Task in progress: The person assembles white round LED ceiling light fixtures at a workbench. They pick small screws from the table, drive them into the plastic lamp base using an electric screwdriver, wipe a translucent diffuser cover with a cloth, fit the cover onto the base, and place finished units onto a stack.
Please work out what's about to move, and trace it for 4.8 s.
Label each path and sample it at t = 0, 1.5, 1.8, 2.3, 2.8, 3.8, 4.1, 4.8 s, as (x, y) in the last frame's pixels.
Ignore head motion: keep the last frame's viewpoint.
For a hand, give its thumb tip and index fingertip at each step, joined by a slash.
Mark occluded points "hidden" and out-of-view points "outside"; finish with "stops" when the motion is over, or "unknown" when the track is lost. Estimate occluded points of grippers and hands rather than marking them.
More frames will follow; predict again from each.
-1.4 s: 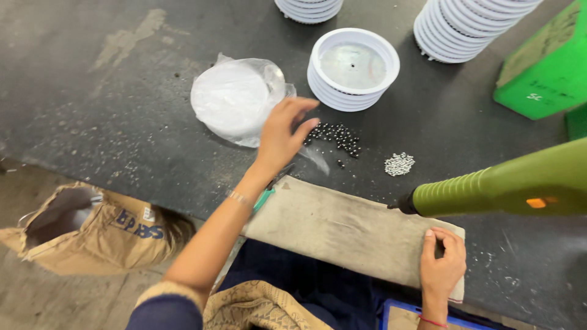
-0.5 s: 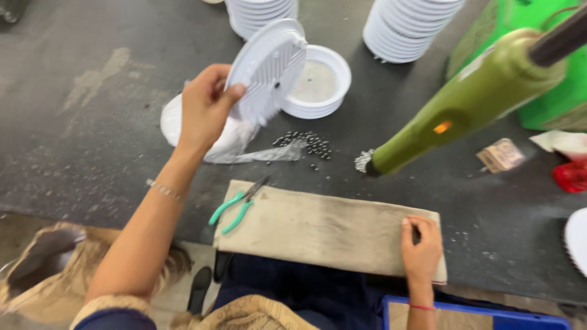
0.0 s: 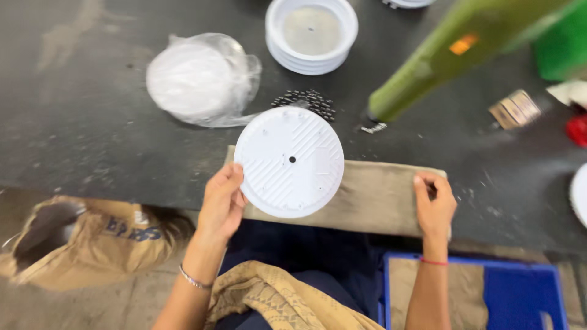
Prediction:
white round plastic lamp base: (290, 161) (332, 187) (332, 183) stops
green electric screwdriver: (454, 48) (454, 48) (454, 48) (467, 86) (506, 174) (420, 157) (429, 151) (423, 159)
clear plastic bag of diffuser covers: (200, 80) (200, 80) (200, 80) (203, 79) (199, 75) (203, 100) stops
left hand: (238, 165)/(253, 162) (319, 233)/(298, 173) (321, 224)/(295, 168) (252, 120)/(252, 110) (236, 91)/(232, 78) (307, 210)/(280, 157) (320, 227)/(296, 162) (322, 229)/(295, 164)
right hand: (419, 179)/(421, 176) (357, 223)/(374, 177) (368, 199)/(393, 148) (420, 96)/(453, 68) (468, 152)/(476, 158) (365, 149)/(372, 156) (367, 146)/(374, 152) (361, 150)/(367, 159)

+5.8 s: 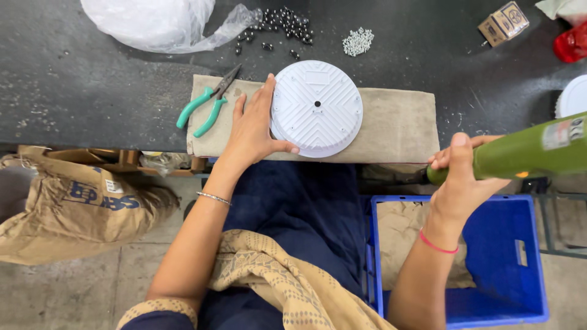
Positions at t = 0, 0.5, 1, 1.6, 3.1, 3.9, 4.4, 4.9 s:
green electric screwdriver: (518, 154) (497, 134) (498, 140) (492, 146) (470, 76) (435, 58) (431, 46) (428, 36)
left hand: (296, 157)/(267, 76) (289, 128)/(271, 72) (296, 21)/(302, 16) (306, 19)/(306, 12) (298, 136)/(319, 110) (304, 140)/(319, 109) stops
right hand: (459, 134)/(472, 144) (431, 124)/(442, 132) (435, 123)/(446, 133) (431, 128)/(444, 138) (403, 67)/(408, 82) (366, 49)/(371, 65) (358, 46)/(364, 58) (357, 47)/(364, 55)

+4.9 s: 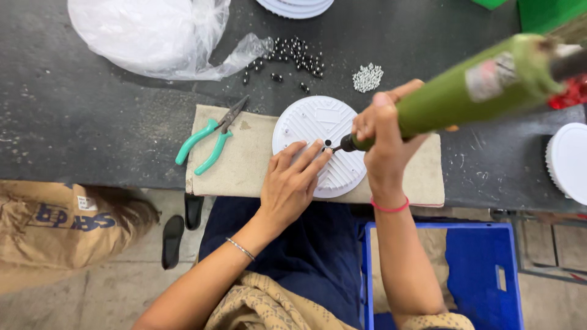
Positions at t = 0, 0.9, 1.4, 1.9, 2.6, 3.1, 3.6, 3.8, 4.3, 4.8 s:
white round plastic lamp base: (323, 143) (324, 146) (325, 144) (320, 146) (265, 94) (317, 151) (336, 152) stops
green electric screwdriver: (454, 93) (438, 103) (476, 92) (513, 61) stops
clear plastic bag of diffuser covers: (151, 33) (151, 33) (151, 33) (151, 33) (151, 33) (151, 33) (151, 33) (151, 33) (155, 15) (162, 10)
left hand: (313, 173)/(327, 149) (330, 183)/(300, 125) (329, 188)/(295, 130) (290, 204)/(297, 197) (258, 158)/(269, 139) (283, 202)/(297, 189) (263, 153)/(287, 141) (207, 66)/(220, 49) (178, 28)/(147, 13) (172, 23)/(161, 6)
right hand: (382, 98)/(389, 107) (379, 99)/(385, 108) (392, 92)/(394, 96) (382, 119)/(372, 119) (388, 121)/(374, 123) (365, 142)/(368, 125) (383, 157)/(394, 144) (406, 147)/(409, 141) (399, 148)/(402, 143) (399, 147)/(401, 143)

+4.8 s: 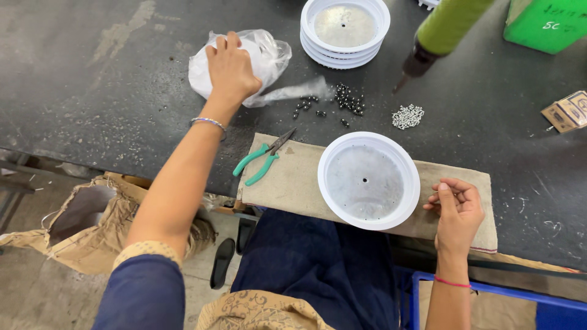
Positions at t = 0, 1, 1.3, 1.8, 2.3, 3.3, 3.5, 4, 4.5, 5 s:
translucent white diffuser cover: hidden (215, 29) (161, 19) (216, 78) (336, 189) (348, 224) (351, 225) (354, 222) (368, 190) (369, 184)
left hand: (249, 77)/(243, 66) (175, 24)/(173, 12) (127, 35)/(128, 20) (155, 94)/(162, 94) (288, 169)/(288, 135) (291, 217)/(299, 201) (298, 214)/(304, 198) (305, 213)/(313, 188) (327, 192)/(326, 168) (337, 204)/(330, 173)
right hand: (443, 185)/(445, 181) (442, 185)/(443, 181) (442, 185)/(444, 181) (439, 195)/(440, 188) (387, 229)/(389, 213) (399, 250)/(418, 223) (395, 250)/(403, 230) (397, 244)/(407, 221) (416, 203)/(420, 190) (414, 189)/(419, 176)

